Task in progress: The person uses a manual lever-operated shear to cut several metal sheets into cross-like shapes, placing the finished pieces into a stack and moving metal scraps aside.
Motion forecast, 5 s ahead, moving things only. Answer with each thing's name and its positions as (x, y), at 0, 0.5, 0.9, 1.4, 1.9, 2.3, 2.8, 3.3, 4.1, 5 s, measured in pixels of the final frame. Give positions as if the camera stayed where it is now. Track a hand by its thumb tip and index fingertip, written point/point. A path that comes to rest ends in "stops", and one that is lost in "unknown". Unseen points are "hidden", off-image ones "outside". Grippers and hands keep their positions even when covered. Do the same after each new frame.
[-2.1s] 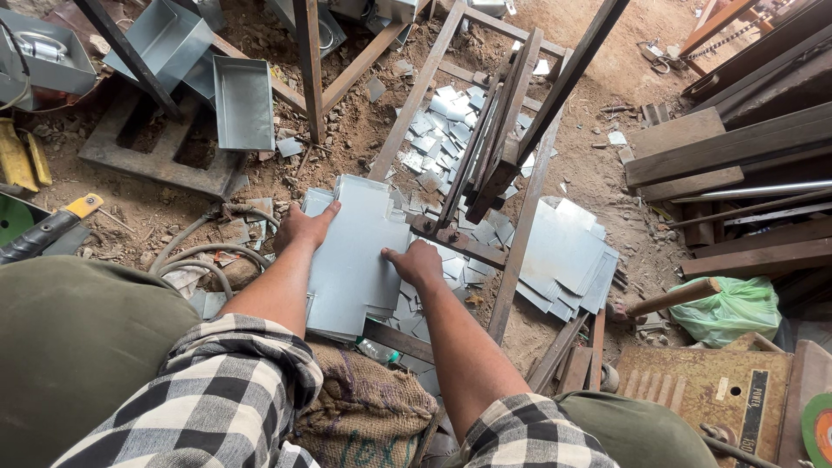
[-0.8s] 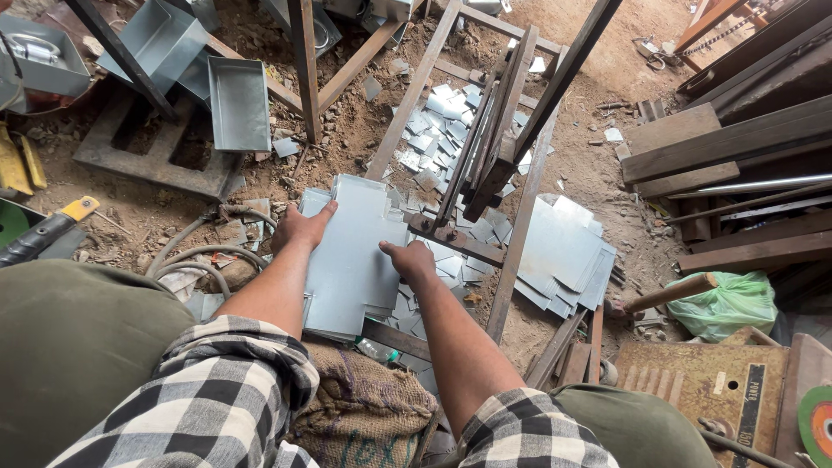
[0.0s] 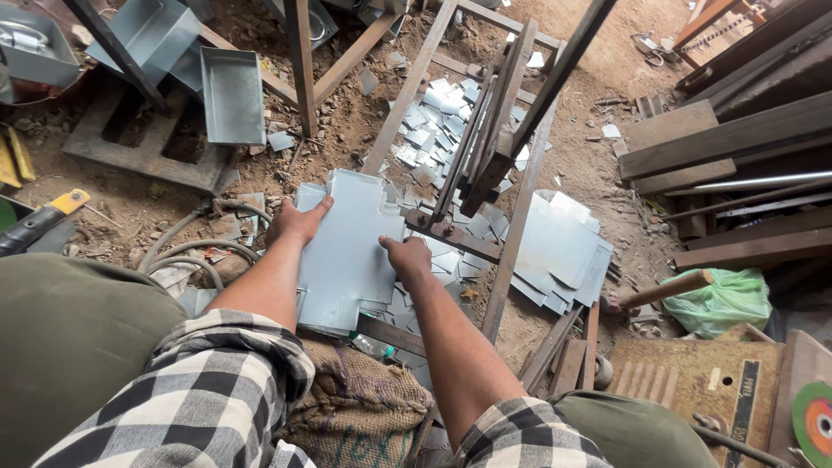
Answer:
stack of cross-shaped metal sheets: (346, 250) (343, 248) (345, 250) (350, 249) (353, 247) (357, 243) (360, 249) (376, 296) (530, 323) (569, 239)
left hand: (333, 203)/(293, 207) (332, 201)/(287, 201) (332, 200)/(286, 199) (336, 201)/(292, 202) (336, 197)/(301, 203) (325, 184)/(301, 194) (341, 199)/(299, 212) (344, 251)/(312, 274) (487, 282)/(462, 296) (436, 270)/(431, 263)
right hand: (380, 239)/(402, 253) (393, 231)/(404, 251) (387, 224)/(401, 249) (372, 227)/(386, 242) (374, 236)/(379, 236) (382, 236)/(387, 229) (389, 235)/(396, 233) (403, 264)/(414, 268) (549, 310)/(572, 275) (585, 227)/(597, 224)

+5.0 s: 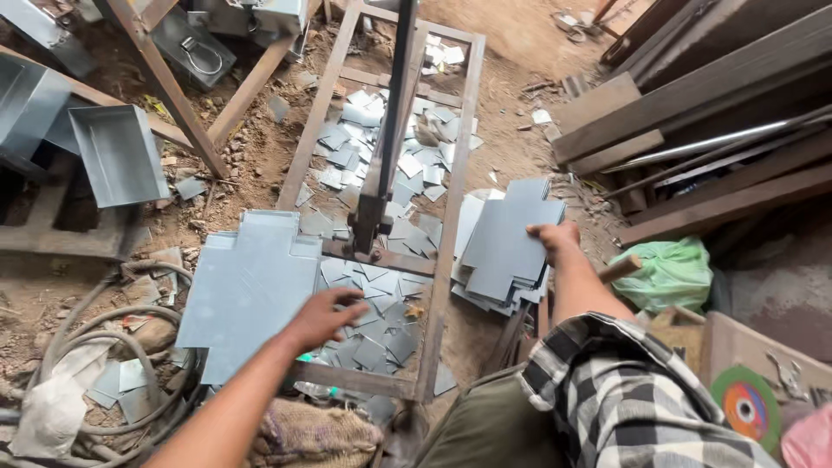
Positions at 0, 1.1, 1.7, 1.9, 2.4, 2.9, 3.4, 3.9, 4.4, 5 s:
stack of cross-shaped metal sheets: (512, 241) (483, 244) stops
stack of cross-shaped metal sheets: (251, 292) (260, 300) (260, 296) (263, 297) (256, 294) (250, 300) (249, 313) (254, 322) (329, 354) (412, 337)
left hand: (362, 308)/(361, 298) (203, 294)/(167, 290) (212, 260)/(197, 288) (213, 259)/(195, 291) (210, 256)/(193, 288) (210, 257)/(198, 283) (210, 271)/(189, 298) (215, 275)/(195, 306) (303, 299)/(275, 317) (386, 294)/(365, 316)
right hand: (524, 227)/(537, 221) (525, 239)/(540, 228) (465, 297)/(458, 279) (336, 348)/(344, 326) (293, 308)/(325, 295) (277, 302)/(319, 295) (267, 304)/(295, 298) (278, 312)/(303, 307) (352, 348)/(365, 349) (439, 338)/(450, 337)

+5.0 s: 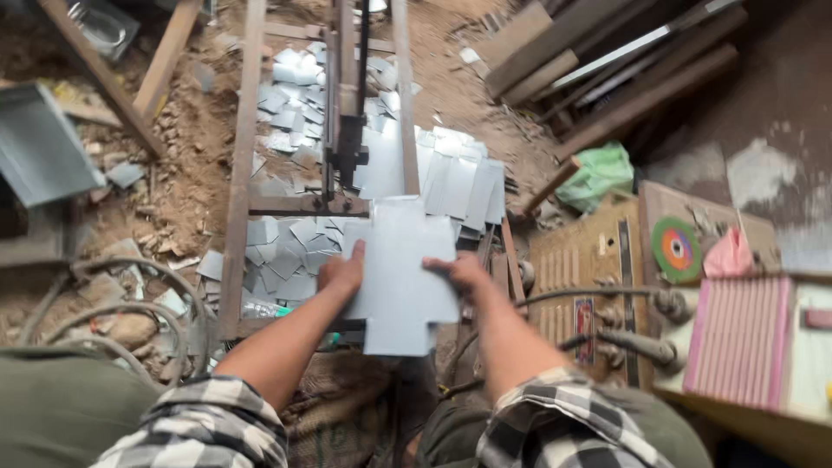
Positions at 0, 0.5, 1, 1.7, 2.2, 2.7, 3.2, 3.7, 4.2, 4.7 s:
stack of cross-shaped metal sheets: (399, 274) (438, 219) (473, 205) (461, 183) stops
left hand: (367, 243)/(349, 271) (419, 218)/(395, 221) (457, 191)/(431, 199) (369, 306)/(368, 280) (314, 285)/(319, 246) (287, 271)/(290, 231) (275, 259)/(277, 223) (269, 268)/(269, 224) (268, 293)/(263, 247) (277, 297)/(272, 251)
right hand: (425, 266)/(433, 266) (465, 209)/(472, 206) (489, 193)/(493, 207) (449, 221)/(445, 196) (445, 196)/(442, 166) (423, 153)/(433, 153) (428, 117)/(428, 112) (435, 103)/(449, 109) (421, 111)/(420, 97) (424, 107)/(424, 96)

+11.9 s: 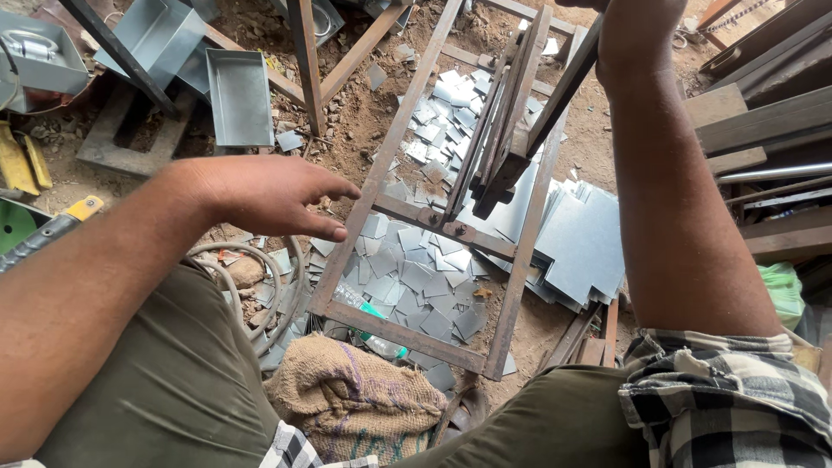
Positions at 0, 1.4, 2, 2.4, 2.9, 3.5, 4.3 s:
left hand: (353, 242)/(356, 190) (64, 438)/(33, 414) (86, 450)/(48, 433) (109, 434)/(72, 416) (169, 426)/(119, 409) (170, 432)/(122, 409) (182, 446)/(126, 427)

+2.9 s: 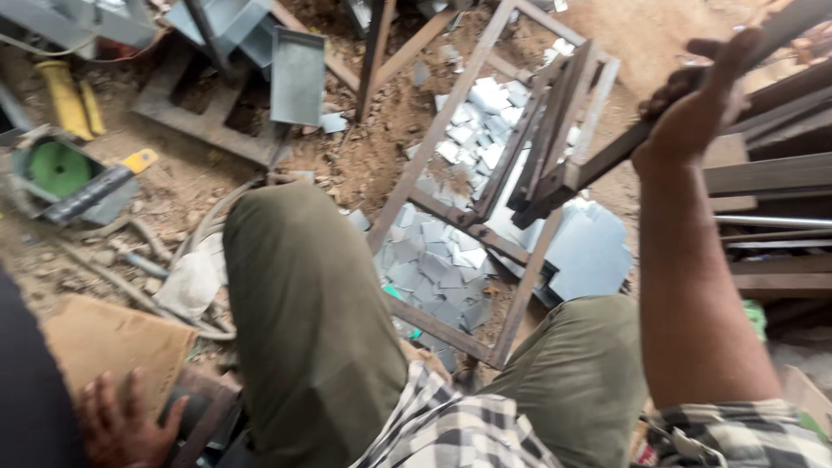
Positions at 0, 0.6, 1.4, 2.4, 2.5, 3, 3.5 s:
left hand: (181, 394)/(137, 372) (180, 400)/(138, 372) (189, 415)/(140, 390) (292, 343)/(269, 315) (211, 425)/(172, 397) outside/(134, 449) outside/(135, 453)
right hand: (746, 53)/(689, 54) (743, 51)/(699, 60) (696, 76)/(676, 73) (696, 61)/(693, 51) (712, 72)/(716, 53) (699, 79)/(681, 105) (695, 78)/(684, 102)

